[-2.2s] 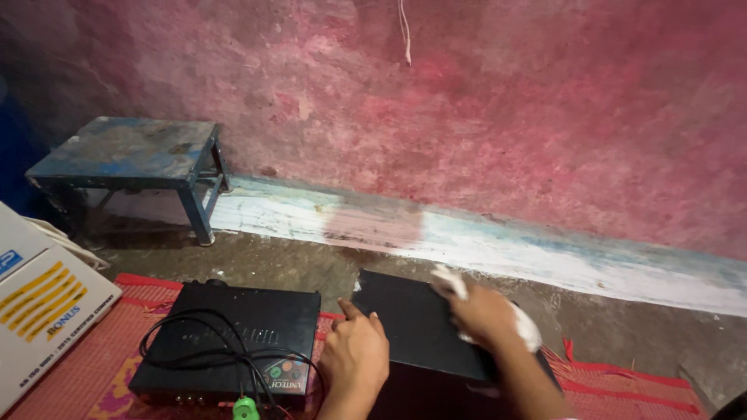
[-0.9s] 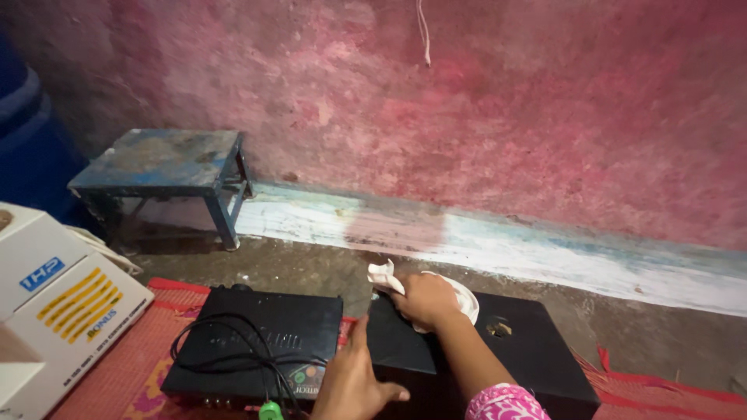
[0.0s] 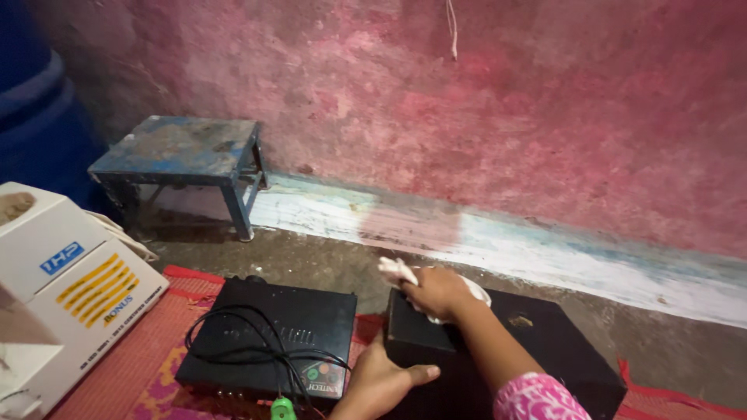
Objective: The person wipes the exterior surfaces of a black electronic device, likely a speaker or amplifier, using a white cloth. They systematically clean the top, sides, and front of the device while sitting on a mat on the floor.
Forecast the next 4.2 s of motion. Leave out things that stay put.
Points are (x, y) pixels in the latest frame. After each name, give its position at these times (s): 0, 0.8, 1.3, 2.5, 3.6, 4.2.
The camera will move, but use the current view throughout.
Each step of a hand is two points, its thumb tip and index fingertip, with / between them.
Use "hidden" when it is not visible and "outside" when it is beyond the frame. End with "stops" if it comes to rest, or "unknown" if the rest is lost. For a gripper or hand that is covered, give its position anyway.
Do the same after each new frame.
white cloth: (434, 289) (431, 282) (448, 329) (479, 303) (574, 339) (514, 336)
left hand: (434, 373)/(411, 331) (439, 367)/(416, 336) (436, 363)/(415, 325) (429, 356)/(418, 335) (432, 348)/(411, 331) (428, 342)/(405, 334)
right hand: (403, 288)/(406, 285) (404, 280)/(416, 281) (415, 328)/(427, 335) (443, 291)/(456, 305) (545, 321)/(557, 326) (471, 310)/(478, 332)

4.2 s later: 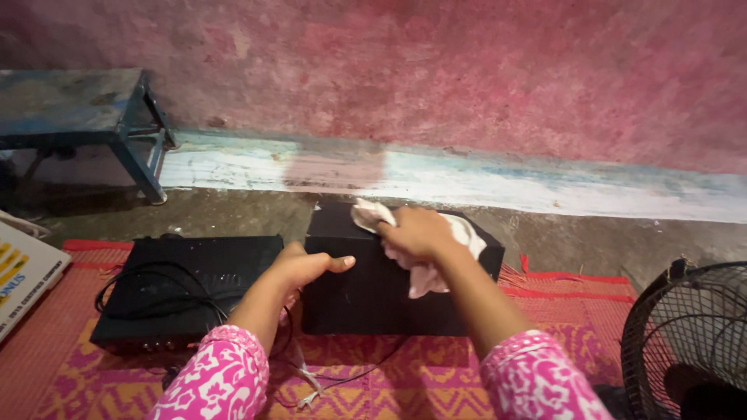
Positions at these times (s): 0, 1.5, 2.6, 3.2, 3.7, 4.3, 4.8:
black speaker box with red grille: (399, 274) (405, 275) (400, 258) (398, 256) (400, 256) (396, 255) (400, 265)
white cloth: (423, 243) (395, 238) (492, 243) (443, 245) (426, 253) (485, 257) (492, 260)
left hand: (348, 262)/(330, 262) (351, 264)/(341, 251) (352, 230)/(305, 219) (341, 235)/(306, 218) (339, 239)/(303, 216) (339, 236)/(306, 219) (358, 267)/(309, 222)
right hand: (383, 227)/(393, 246) (318, 232)/(338, 239) (432, 232)/(450, 196) (387, 248)/(408, 198) (368, 264)/(385, 215) (472, 240)/(493, 229) (482, 234)/(502, 251)

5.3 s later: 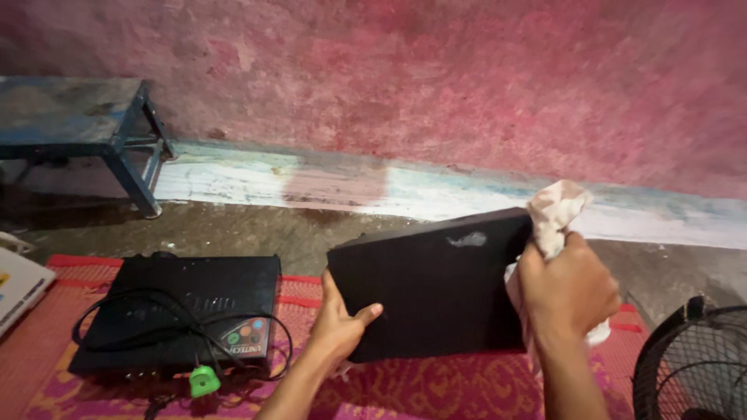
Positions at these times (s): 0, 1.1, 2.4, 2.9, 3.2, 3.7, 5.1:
black speaker box with red grille: (432, 289) (390, 274) (387, 265) (383, 276) (383, 273) (397, 279) (401, 274)
white cloth: (554, 257) (411, 251) (450, 234) (421, 239) (452, 250) (409, 204) (406, 213)
left hand: (381, 307)/(335, 259) (340, 280)/(352, 274) (347, 190)/(327, 191) (347, 194)/(341, 197) (342, 194)/(335, 200) (349, 198)/(346, 198) (354, 198)/(349, 200)
right hand: (538, 244)/(564, 249) (338, 248)/(347, 207) (394, 173)/(429, 160) (349, 190)/(356, 191) (424, 199)/(438, 172) (337, 192)/(334, 180) (338, 194)/(335, 179)

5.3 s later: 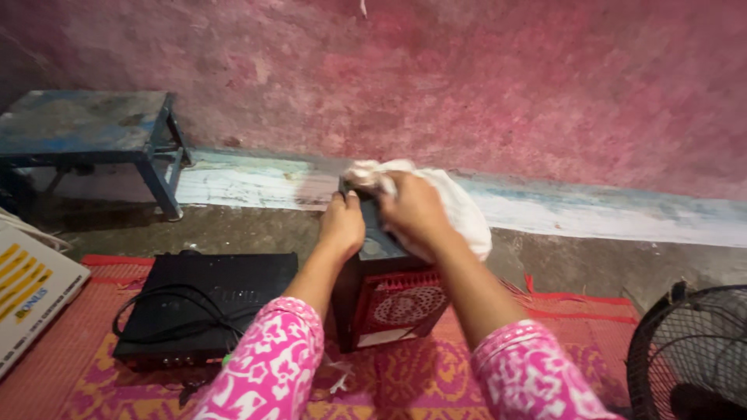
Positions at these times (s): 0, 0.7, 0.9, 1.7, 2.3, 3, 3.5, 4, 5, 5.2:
white cloth: (430, 208) (452, 219) (463, 230) (456, 228) (458, 237) (466, 238) (432, 234) (409, 234) (452, 232) (453, 232)
right hand: (383, 190)/(381, 179) (407, 206)/(408, 194) (428, 199)/(433, 188) (443, 239)/(475, 226) (445, 273)/(455, 249) (453, 270)/(454, 246) (434, 272)/(428, 245) (401, 264)/(386, 240) (454, 273)/(444, 227) (455, 268)/(449, 224)

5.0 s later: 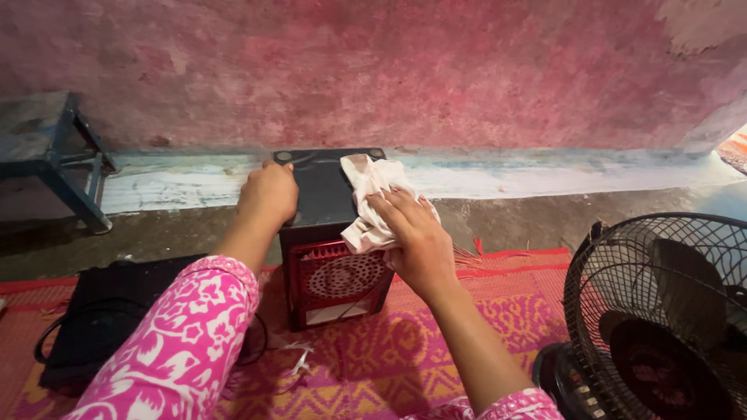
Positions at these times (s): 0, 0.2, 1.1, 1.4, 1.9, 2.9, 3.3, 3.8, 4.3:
white cloth: (383, 202) (384, 202) (305, 213) (283, 228) (271, 215) (268, 282) (273, 263) (279, 279) (342, 241)
left hand: (288, 164)/(271, 175) (290, 165)/(274, 173) (320, 250)/(338, 226) (290, 265)/(293, 243) (275, 243)/(259, 225) (280, 301)/(257, 272) (275, 286)/(266, 267) (300, 288)/(275, 274) (385, 266)/(382, 244)
right hand: (391, 242)/(373, 198) (391, 237)/(377, 194) (342, 207)/(345, 170) (342, 199)/(337, 170) (342, 199)/(337, 169) (314, 220)/(338, 168) (310, 220)/(335, 169) (312, 218)/(336, 167) (362, 243)/(332, 172)

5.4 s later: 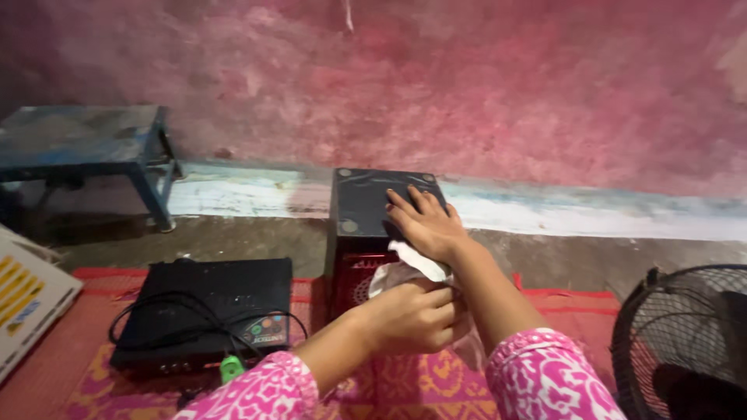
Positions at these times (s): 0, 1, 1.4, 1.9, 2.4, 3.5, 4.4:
white cloth: (420, 286) (408, 271) (352, 268) (403, 274) (403, 271) (420, 282) (402, 318)
left hand: (440, 316)/(447, 307) (428, 299)/(436, 277) (360, 291)/(371, 270) (419, 295)/(430, 274) (407, 301)/(430, 277) (448, 309)/(447, 285) (393, 337)/(409, 320)

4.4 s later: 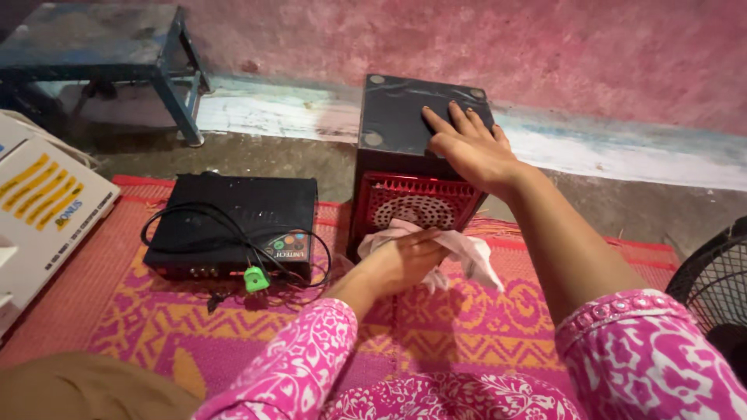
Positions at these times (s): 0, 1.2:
white cloth: (430, 251) (355, 248)
left hand: (419, 269)/(437, 254) (367, 273)/(374, 264)

